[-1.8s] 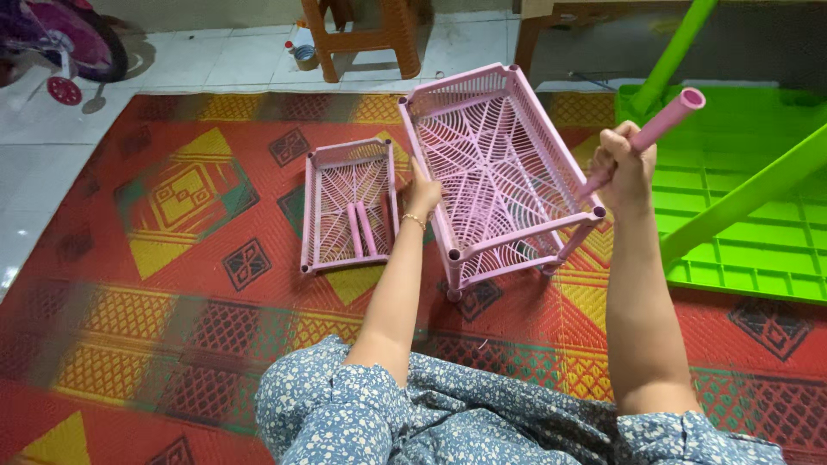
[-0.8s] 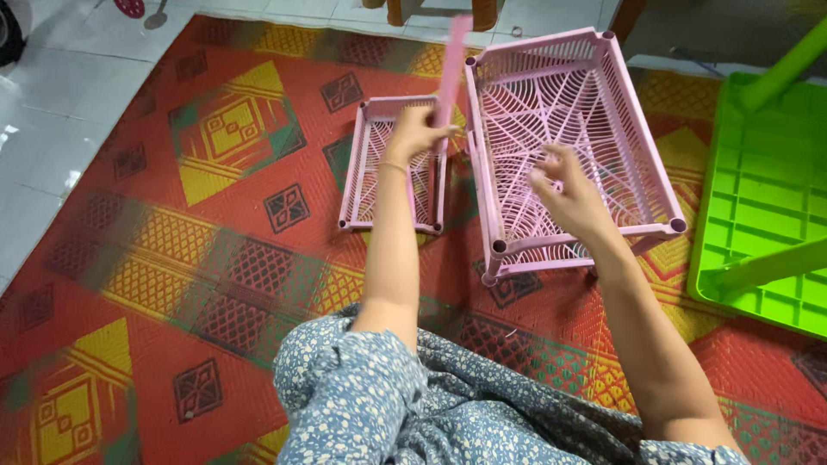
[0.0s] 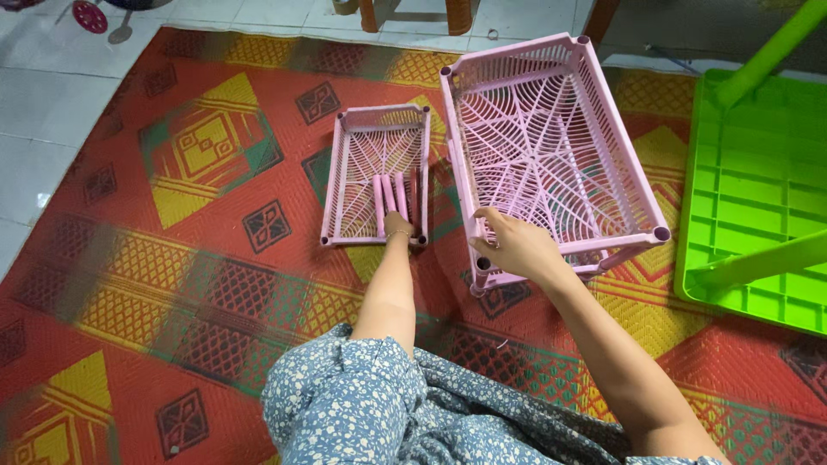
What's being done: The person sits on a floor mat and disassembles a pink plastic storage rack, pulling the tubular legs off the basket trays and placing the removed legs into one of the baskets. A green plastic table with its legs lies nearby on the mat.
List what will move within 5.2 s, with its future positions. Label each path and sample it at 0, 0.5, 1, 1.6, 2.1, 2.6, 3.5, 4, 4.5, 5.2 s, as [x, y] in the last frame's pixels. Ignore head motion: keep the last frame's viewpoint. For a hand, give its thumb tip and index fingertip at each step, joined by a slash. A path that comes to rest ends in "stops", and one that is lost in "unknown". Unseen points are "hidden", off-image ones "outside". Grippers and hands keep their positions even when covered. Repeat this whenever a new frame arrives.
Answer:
pink basket tray: [545, 155] [547, 148] [619, 116] [662, 139] [662, 135] [682, 163] [664, 124] [677, 129] [684, 126] [665, 99]
pink basket tray with feet: [536, 265] [536, 265] [535, 153] [568, 139] [559, 144] [576, 149] [563, 127] [583, 129] [575, 121] [540, 110]
pink tube leg: hidden hidden hidden [525, 161] [529, 172] [554, 211] [538, 109] [564, 142] [562, 160] [568, 186]
pink tube leg: hidden hidden [557, 9] [657, 11] [642, 7] [671, 36] outside outside outside outside
pink tube leg: hidden hidden hidden hidden hidden [631, 134] hidden hidden hidden [597, 44]
pink tube leg: [623, 256] [623, 256] [578, 255] [561, 261] [568, 261] [581, 280] [580, 253] [588, 264] [587, 258] [568, 248]
left hand: [414, 221]/[403, 214] [471, 203]/[466, 197] [537, 138]/[546, 131] [582, 182]/[596, 159] [589, 186]/[585, 150] [599, 242]/[619, 223] [599, 141]/[612, 94] [614, 166]/[623, 137] [633, 183]/[628, 147] [613, 195]/[617, 165]
right hand: [471, 241]/[480, 214] [474, 269]/[471, 208] [547, 158]/[550, 145] [626, 165]/[613, 157] [654, 143]/[650, 134] [656, 153]/[671, 125] [609, 213]/[628, 196] [681, 128]/[712, 95] [665, 134]/[702, 94] [642, 169]/[676, 121]

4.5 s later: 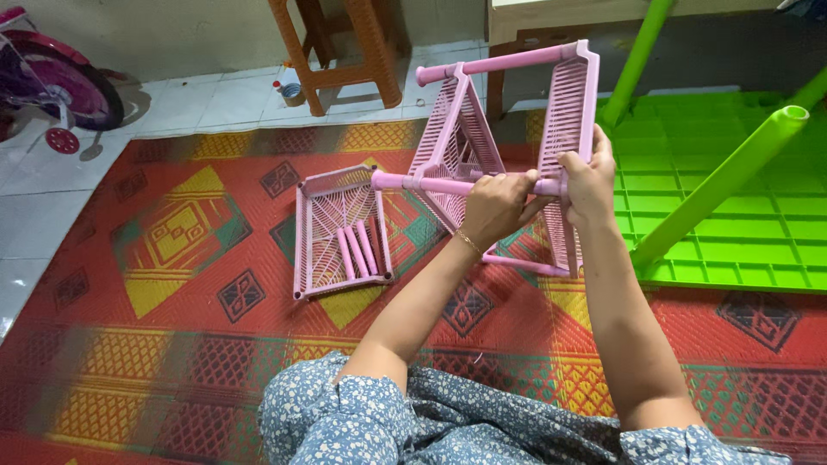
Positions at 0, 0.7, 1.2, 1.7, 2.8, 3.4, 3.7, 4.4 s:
pink basket tray: [571, 149] [553, 132] [545, 167] [547, 187] [593, 127] [565, 133] [559, 139] [403, 87]
pink basket tray with feet: [455, 149] [438, 149] [421, 178] [425, 184] [536, 223] [542, 234] [535, 218] [535, 218]
pink tube leg: [478, 187] [493, 209] [435, 129] [438, 178] [481, 205] [471, 216] [465, 245] [465, 245]
pink tube leg: [513, 59] [480, 60] [480, 79] [479, 100] hidden hidden hidden [500, 121]
pink tube leg: hidden [493, 101] [498, 188] hidden hidden hidden hidden [610, 122]
pink tube leg: [519, 264] [508, 263] [501, 262] [499, 291] [621, 251] [608, 259] [601, 265] [601, 265]
left hand: [549, 200]/[536, 172] [539, 214]/[536, 189] [510, 138]/[501, 92] [526, 166]/[522, 141] [492, 200]/[481, 190] [465, 188]/[489, 181] [461, 177]/[473, 181] [326, 150]/[344, 142]
right hand: [563, 158]/[582, 124] [558, 189]/[573, 148] [561, 234]/[564, 195] [529, 184]/[546, 162] [537, 191]/[524, 186] [501, 209]/[492, 190] [485, 205]/[484, 170] [570, 163]/[571, 154]

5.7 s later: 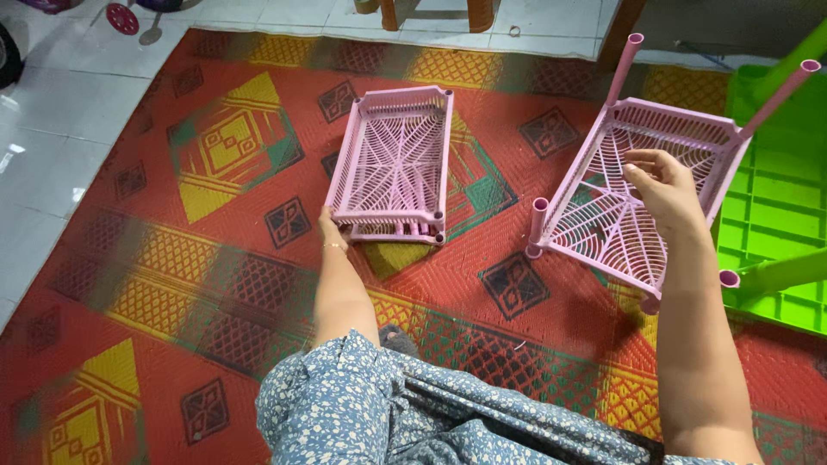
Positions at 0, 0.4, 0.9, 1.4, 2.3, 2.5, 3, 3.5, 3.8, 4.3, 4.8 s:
pink basket tray with feet: [640, 196] [640, 196] [643, 198] [625, 175] [612, 133] stops
pink tube leg: [538, 222] [538, 222] [542, 220] [570, 159] [565, 214] [561, 213] [560, 201] [599, 163] [483, 104] [419, 183] [438, 190]
pink tube leg: [623, 71] [623, 71] [627, 68] [712, 31] [763, 95] stops
pink tube leg: [779, 98] [779, 98] [783, 98] [784, 151] [680, 167] stops
pink tube leg: [724, 280] [724, 280] [701, 286] [679, 298] [545, 254] stops
left hand: [328, 192]/[339, 195] [334, 199]/[340, 202] [348, 208]/[345, 201] [473, 134]/[466, 127] [533, 145]/[534, 135] [530, 146]/[530, 139] [538, 140]/[534, 147] [522, 141]/[521, 132] [502, 115]/[493, 111] [435, 192]/[419, 183] [474, 151]/[466, 145]
right hand: [627, 169]/[628, 158] [566, 206]/[562, 184] [532, 214]/[539, 203] [585, 160]/[589, 137] [576, 209]/[562, 219] [558, 206]/[547, 225] [570, 222]/[576, 205] [599, 186]/[579, 179] [540, 179]/[558, 146] [550, 244]/[560, 231] [572, 231]/[577, 221]

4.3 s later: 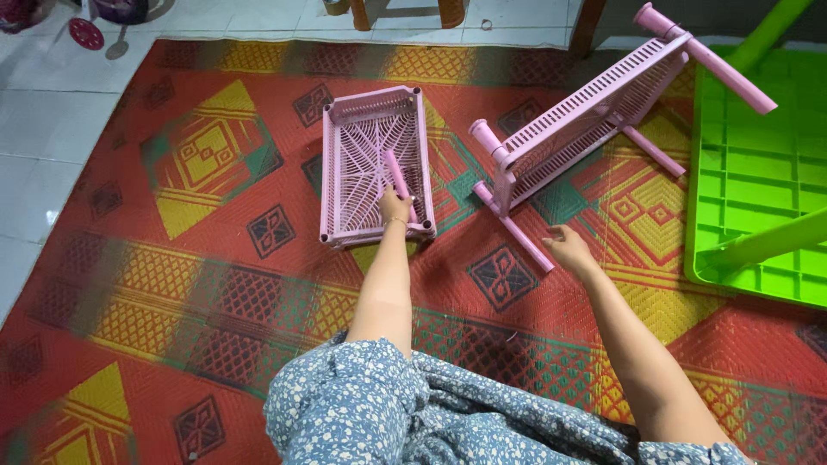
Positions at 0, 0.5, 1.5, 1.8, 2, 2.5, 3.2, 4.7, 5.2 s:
pink basket tray with feet: [584, 123] [584, 123] [587, 126] [577, 117] [559, 126] [553, 129] [551, 126] [561, 134] [561, 134]
pink tube leg: [398, 181] [419, 187] stops
pink tube leg: [731, 75] [731, 75] [717, 59] [666, 66] [582, 97] [544, 185] [527, 172] [407, 183] [398, 185]
pink tube leg: [654, 151] [654, 151] [782, 79] [781, 78] [743, 44] [708, 82] [704, 74] [704, 67] [719, 80]
pink tube leg: [527, 244] [527, 244] [587, 233] [588, 227] [606, 218] [605, 206] [604, 194] [611, 196] [611, 196]
left hand: [416, 189]/[400, 181] [452, 145]/[444, 139] [484, 177]/[482, 168] [478, 165]/[446, 147] [462, 92]/[446, 80] [479, 84]/[484, 88] [475, 84]/[486, 95] [419, 194]/[405, 191] [425, 112]/[410, 104]
right hand: [534, 233]/[543, 219] [554, 218]/[558, 208] [734, 97]/[778, 68] [668, 105]/[702, 76] [590, 136]/[614, 105] [544, 177]/[528, 194] [552, 203]/[557, 181] [706, 126]/[731, 94] [780, 102]/[782, 93]

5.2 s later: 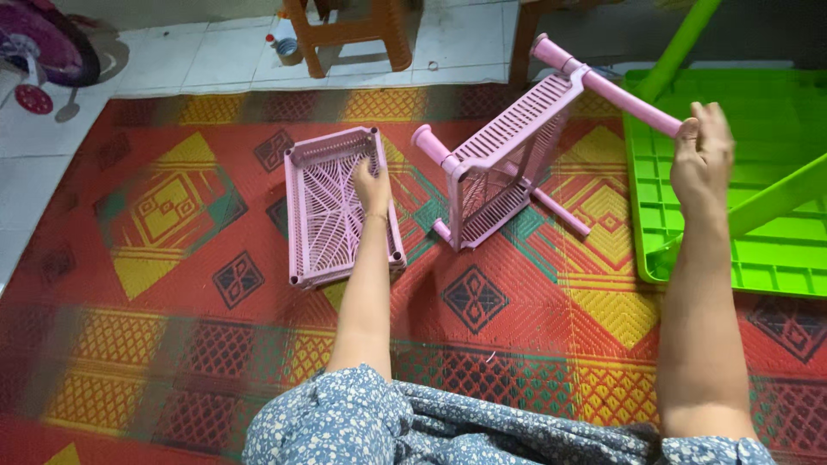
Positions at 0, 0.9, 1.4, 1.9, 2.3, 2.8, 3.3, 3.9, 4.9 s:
pink basket tray with feet: [510, 161] [493, 173] [499, 174] [500, 174] [499, 165] [504, 170] [504, 170] [504, 170] [567, 142]
pink tube leg: [362, 223] [344, 231] stops
pink tube leg: [633, 105] [593, 139] [606, 155] [601, 132] [568, 164] [470, 82] [366, 208] [368, 212] [355, 229]
pink tube leg: [561, 212] [551, 242] [552, 248] [554, 247] [553, 232] [552, 235] [552, 235] [552, 235] [719, 126]
left hand: [382, 151]/[368, 144] [487, 149]/[478, 135] [496, 155]/[485, 136] [500, 154]/[489, 137] [498, 151]/[495, 115] [415, 129]/[432, 104] [373, 222]/[367, 220] [371, 194]/[361, 192] [452, 168]/[415, 136]
right hand: [684, 119]/[685, 112] [601, 162]/[593, 158] [613, 155]/[596, 160] [621, 163]/[624, 135] [584, 188]/[585, 167] [601, 134]/[620, 101] [641, 135]/[658, 107] [619, 142]/[632, 120] [510, 168]/[526, 129]

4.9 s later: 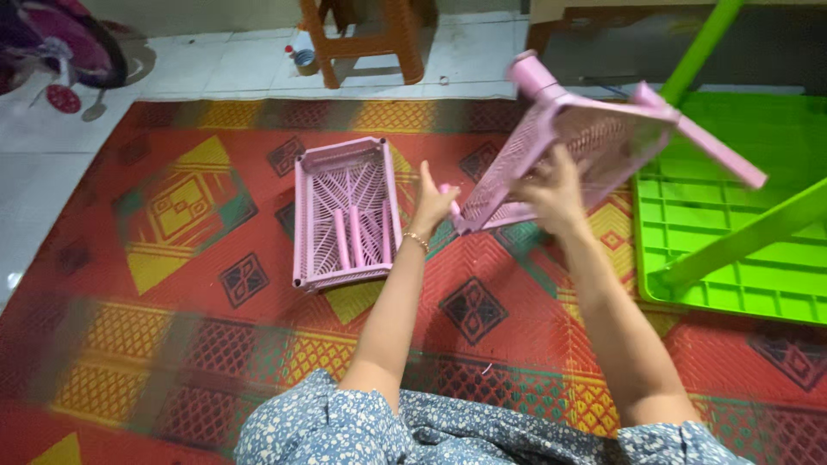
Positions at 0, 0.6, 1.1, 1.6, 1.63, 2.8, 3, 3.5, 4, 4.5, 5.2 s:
pink basket tray with feet: [569, 161] [526, 183] [529, 224] [533, 231] [533, 232] [541, 244] [541, 244] [541, 244] [554, 314] [556, 315] [493, 237]
pink tube leg: [720, 152] [639, 131] [667, 209] [645, 200] [644, 198] [498, 172] [456, 170] [370, 226] [365, 239] stops
left hand: [457, 182]/[422, 149] [494, 214]/[471, 183] [485, 218]/[480, 192] [488, 224]/[484, 197] [487, 223]/[483, 196] [509, 186]/[506, 171] [459, 164]/[458, 163] [378, 224]/[361, 209] [442, 237]/[439, 226] [477, 316]/[485, 305] [458, 263]/[454, 255]
right hand: [514, 185]/[530, 147] [455, 260]/[459, 242] [632, 160]/[630, 161] [637, 202]/[636, 212] [635, 201]/[638, 209] [521, 201]/[517, 190] [489, 212]/[493, 181] [487, 263]/[493, 249] [500, 268]/[508, 256] [503, 272]/[509, 257] [534, 240]/[545, 236]

